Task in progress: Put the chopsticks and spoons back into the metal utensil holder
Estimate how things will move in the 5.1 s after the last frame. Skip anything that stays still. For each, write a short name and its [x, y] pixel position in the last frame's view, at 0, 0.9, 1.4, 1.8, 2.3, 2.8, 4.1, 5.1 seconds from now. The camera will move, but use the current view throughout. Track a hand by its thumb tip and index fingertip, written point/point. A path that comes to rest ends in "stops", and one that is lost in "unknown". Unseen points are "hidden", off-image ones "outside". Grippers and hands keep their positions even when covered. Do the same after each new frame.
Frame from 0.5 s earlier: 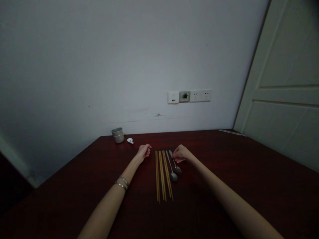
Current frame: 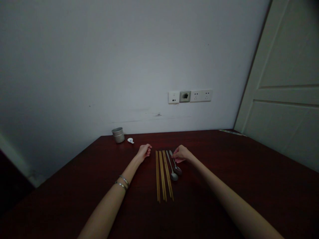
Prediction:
white ceramic soup spoon: [131, 141] [131, 141] [131, 141] [131, 141] [131, 140] [135, 135] [177, 148] [175, 150]
left hand: [150, 146]/[151, 147] [151, 147]/[152, 148] [135, 136]/[135, 139] [131, 141]/[130, 145] [134, 142]/[135, 145] [134, 140]/[135, 142] [177, 132]/[177, 138] [176, 133]/[175, 140]
right hand: [172, 158]/[173, 157] [187, 151]/[187, 148] [188, 151]/[187, 149] [188, 151]/[187, 149] [187, 151]/[187, 149] [187, 151]/[187, 148] [188, 150]/[187, 148] [176, 143]/[174, 144]

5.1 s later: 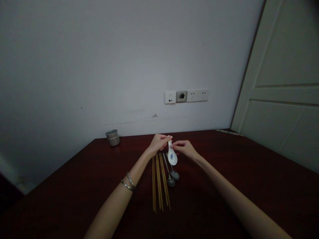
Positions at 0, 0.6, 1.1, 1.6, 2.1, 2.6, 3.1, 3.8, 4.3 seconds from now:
white ceramic soup spoon: [171, 153] [176, 156] [176, 160] stops
left hand: [172, 136]/[172, 143] [162, 137]/[164, 140] [149, 142]/[151, 145] [149, 143]/[152, 147] [149, 143]/[152, 147] [150, 143]/[152, 148] [150, 143]/[152, 148] [132, 128]/[128, 124] [114, 133]/[99, 131]
right hand: [172, 146]/[171, 147] [174, 150]/[175, 151] [175, 155]/[176, 156] [174, 156]/[175, 158] [175, 157]/[175, 158] [175, 154]/[176, 157] [190, 151]/[189, 148] stops

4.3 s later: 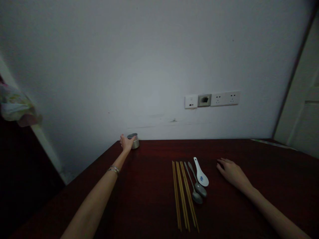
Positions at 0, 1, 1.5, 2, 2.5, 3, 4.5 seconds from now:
metal utensil holder: [133, 141] [148, 139] [157, 138] [184, 145] [188, 148] stops

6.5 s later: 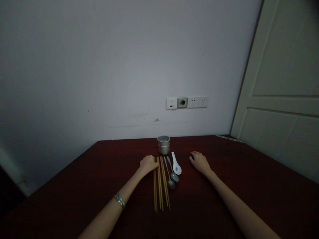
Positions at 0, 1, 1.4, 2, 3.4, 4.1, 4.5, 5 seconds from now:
pair of wooden chopsticks: [156, 183] [168, 151] stops
left hand: [157, 164]/[153, 163] [167, 133]/[165, 137] [169, 137]/[167, 140] [169, 132]/[169, 131] [169, 130]/[170, 131] [170, 130]/[169, 132] stops
right hand: [191, 156]/[190, 153] [172, 144]/[167, 143] [167, 147]/[164, 148] [168, 146]/[164, 147] [167, 147]/[163, 151] [166, 149]/[164, 150] [165, 151]/[166, 150] [165, 151]/[169, 151]

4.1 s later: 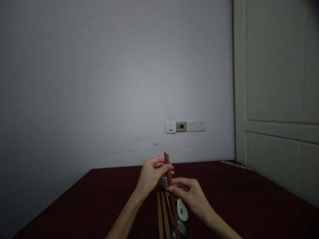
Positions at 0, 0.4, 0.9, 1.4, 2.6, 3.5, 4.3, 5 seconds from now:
right hand: [168, 188]/[166, 188] [168, 190]/[169, 188] [168, 190]/[171, 188] [167, 190]/[172, 190] [168, 187]/[167, 187] stops

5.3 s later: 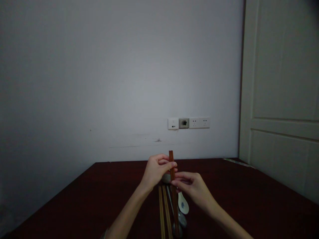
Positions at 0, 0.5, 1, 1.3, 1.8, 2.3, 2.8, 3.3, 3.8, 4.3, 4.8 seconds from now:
pair of wooden chopsticks: [174, 191] [174, 191] [174, 191] [174, 184] [174, 182] [173, 190] [173, 192] [173, 191] [174, 192] [166, 185] [167, 187]
left hand: [177, 163]/[174, 163] [177, 163]/[175, 163] [178, 163]/[175, 164] [179, 165]/[176, 166] [178, 165]/[175, 167] [176, 163]/[173, 164] [178, 165]/[174, 166] [179, 166]/[174, 166] [178, 166]/[174, 166] [169, 160]/[166, 160] [169, 161]/[167, 161]
right hand: [172, 182]/[169, 180] [172, 183]/[170, 180] [172, 182]/[170, 181] [173, 182]/[172, 185] [172, 181]/[172, 184] [181, 154]/[177, 149] [175, 157]/[172, 152] [174, 157]/[172, 155] [173, 157]/[171, 156] [171, 167]/[168, 168] [166, 177]/[164, 176]

